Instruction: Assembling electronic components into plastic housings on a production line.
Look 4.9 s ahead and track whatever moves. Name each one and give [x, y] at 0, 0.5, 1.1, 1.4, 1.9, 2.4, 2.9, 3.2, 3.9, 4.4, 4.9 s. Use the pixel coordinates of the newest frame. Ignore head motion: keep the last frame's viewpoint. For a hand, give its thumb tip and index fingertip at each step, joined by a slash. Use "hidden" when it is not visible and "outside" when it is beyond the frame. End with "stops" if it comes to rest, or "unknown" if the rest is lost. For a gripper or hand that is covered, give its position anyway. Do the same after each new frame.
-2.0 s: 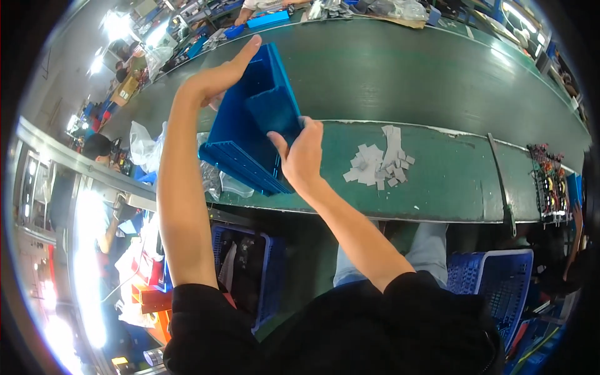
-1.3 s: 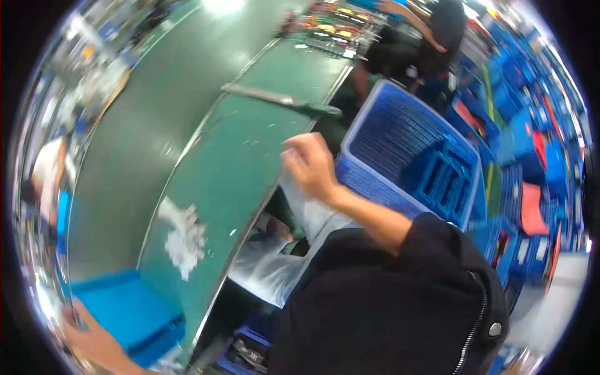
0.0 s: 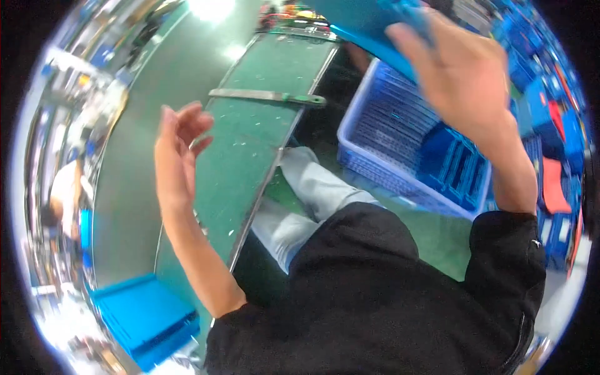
stack of blue housing shells: [375, 26] [204, 172] [201, 145] [193, 157] [190, 163] [191, 168] [191, 167] [189, 170] [185, 163] [189, 136] [206, 127]
metal file with green handle: [267, 96] [267, 96] [263, 103] [270, 163] [258, 173] [245, 170] [233, 158] [261, 188] [280, 183] [308, 105] [295, 71]
left hand: [166, 108]/[202, 109] [164, 182]/[167, 185] [186, 97]/[144, 112] [187, 96]/[142, 101] [187, 95]/[142, 100] [185, 96]/[141, 101] [186, 95]/[144, 103] [187, 97]/[144, 106] [173, 109]/[129, 112] [165, 173]/[154, 157] [177, 170]/[168, 155]
right hand: [408, 43]/[408, 29] [264, 168]/[245, 162] [300, 116]/[299, 100] [331, 196]/[312, 175] [305, 208]/[275, 180] [287, 201]/[259, 171] [269, 185]/[243, 154] [317, 227]/[280, 195] [330, 206]/[310, 178] [306, 134]/[308, 134] [299, 104]/[298, 99]

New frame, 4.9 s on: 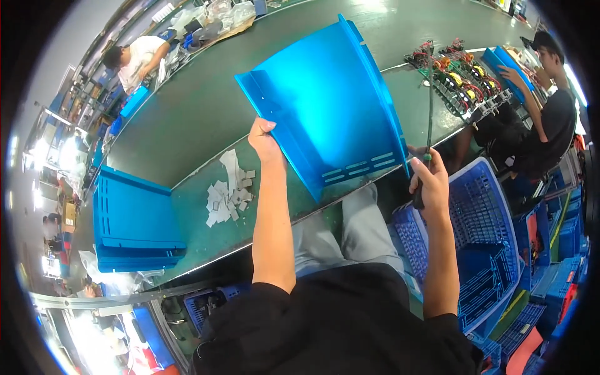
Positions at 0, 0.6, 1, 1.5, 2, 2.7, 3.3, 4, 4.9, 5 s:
stack of blue housing shells: [326, 111] [361, 122] [347, 139] [350, 127] [359, 121] [366, 127] [363, 125] [364, 119] [355, 120] [352, 120]
metal file with green handle: [430, 127] [455, 83] [406, 89] [468, 218] [413, 187] [401, 168] [403, 170] [387, 167] [349, 149] [354, 150]
left hand: [271, 125]/[270, 105] [312, 130]/[293, 123] [339, 75]/[344, 64] [341, 73]/[323, 71] [333, 62]/[319, 76] [336, 62]/[325, 76] [334, 63]/[320, 80] [331, 59]/[317, 74] [330, 60]/[314, 76] [332, 66]/[313, 75]
right hand: [416, 157]/[416, 151] [430, 132]/[438, 116] [406, 149]/[409, 125] [468, 260]/[461, 257] [446, 220]/[457, 222] [449, 208]/[425, 186] [449, 210]/[423, 187] [428, 208]/[406, 184] [397, 183]/[370, 162] [400, 182]/[374, 159]

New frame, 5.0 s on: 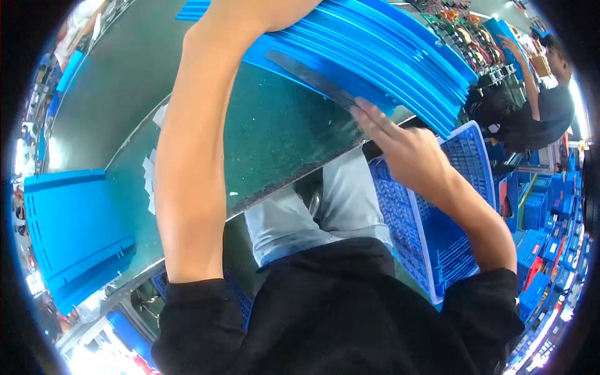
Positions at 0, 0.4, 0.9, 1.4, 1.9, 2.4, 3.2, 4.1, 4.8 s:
stack of blue housing shells: [352, 56] [355, 56] [341, 53] [358, 58] outside [57, 240] [80, 235] [74, 237] [74, 237]
metal file with green handle: [337, 96] [353, 110] [380, 131] [434, 175] [439, 102] [379, 67] [340, 73] [349, 81] [337, 73]
left hand: outside outside outside [368, 91]/[375, 7] unknown
right hand: [397, 143]/[366, 111] [413, 159]/[382, 131] [432, 186]/[407, 153] [457, 231]/[455, 199] [444, 168]/[446, 130] [402, 112]/[396, 75] [356, 111]/[351, 88] [453, 231]/[472, 230] [367, 119]/[384, 108]

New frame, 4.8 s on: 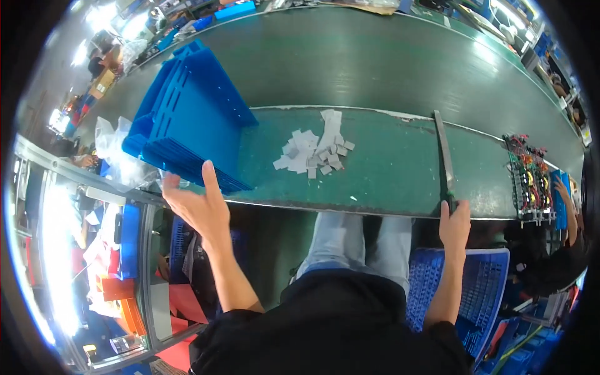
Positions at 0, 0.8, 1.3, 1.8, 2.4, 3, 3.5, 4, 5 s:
metal file with green handle: [446, 164] [376, 159] [372, 155] [368, 151] [368, 151] [368, 151] [368, 151] [356, 157] [520, 185]
single blue housing shell: hidden [270, 116] [455, 195] [455, 201] [449, 173] [449, 173] [463, 173] stops
circuit board with fans and wired socket panel: [523, 183] [523, 183] [523, 183] [523, 183] [523, 183] [526, 183] [533, 193] [543, 237] outside
left hand: [218, 162]/[175, 171] [196, 160]/[187, 148] [405, 168]/[407, 167] [425, 174]/[407, 159] [413, 141]/[393, 131] [412, 147]/[394, 138] [420, 149]/[401, 144] [364, 177]/[351, 182] [521, 194]/[519, 192]
right hand: [448, 203]/[460, 202] [369, 206]/[391, 192] [448, 258]/[450, 249] [454, 240]/[449, 231] [522, 236]/[514, 233] [530, 214]/[528, 213] [541, 215]/[534, 209] [532, 291]/[532, 275] outside

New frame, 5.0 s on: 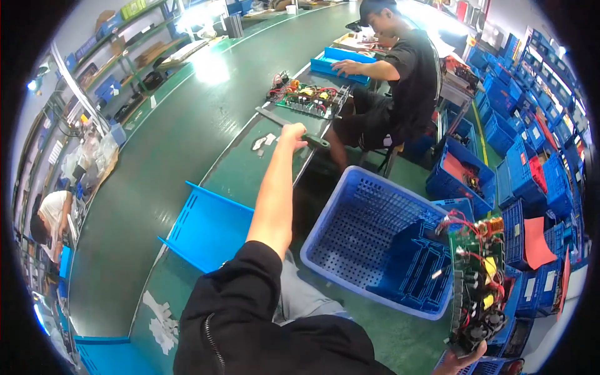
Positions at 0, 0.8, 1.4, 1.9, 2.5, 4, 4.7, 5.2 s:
circuit board with fans and wired socket panel: [478, 281] [446, 274] [432, 261] [393, 274] [333, 285] [332, 279] [316, 324] [327, 302]
left hand: [300, 130]/[298, 130] [329, 160]/[312, 132] [353, 168]/[347, 178] [302, 205]/[344, 203] [238, 229]/[248, 237] [177, 245]/[210, 240] [261, 314]/[267, 291] [218, 259]/[221, 258]
right hand: [468, 342]/[481, 328] [470, 325]/[466, 294] [467, 309]/[461, 286] [459, 301]/[449, 268] [420, 293]/[402, 270] [403, 308]/[384, 274] [418, 318]/[391, 297] [424, 298]/[391, 274]

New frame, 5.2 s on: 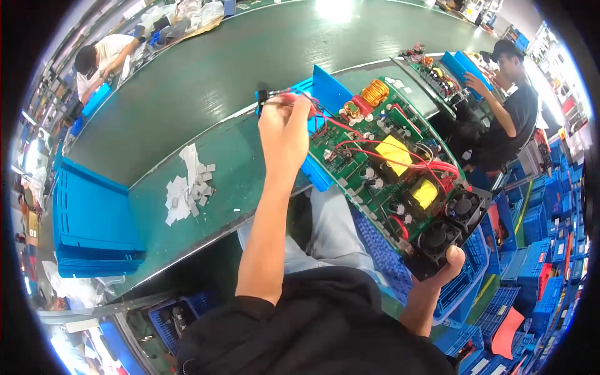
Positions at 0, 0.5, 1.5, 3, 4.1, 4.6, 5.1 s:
circuit board with fans and wired socket panel: [398, 173] [393, 171] [403, 205] [389, 206] [393, 205] [387, 198] [382, 191]
left hand: [306, 96]/[303, 104] [283, 123]/[288, 141] [313, 88]/[323, 111] [319, 102]/[319, 114] [312, 105]/[315, 114] [308, 105]/[312, 113] [307, 96]/[300, 104]
right hand: [460, 246]/[437, 211] [456, 250]/[437, 218] [441, 270]/[430, 248] [418, 262]/[402, 243] [422, 257]/[408, 233] [419, 246]/[407, 224] [421, 234]/[407, 216]

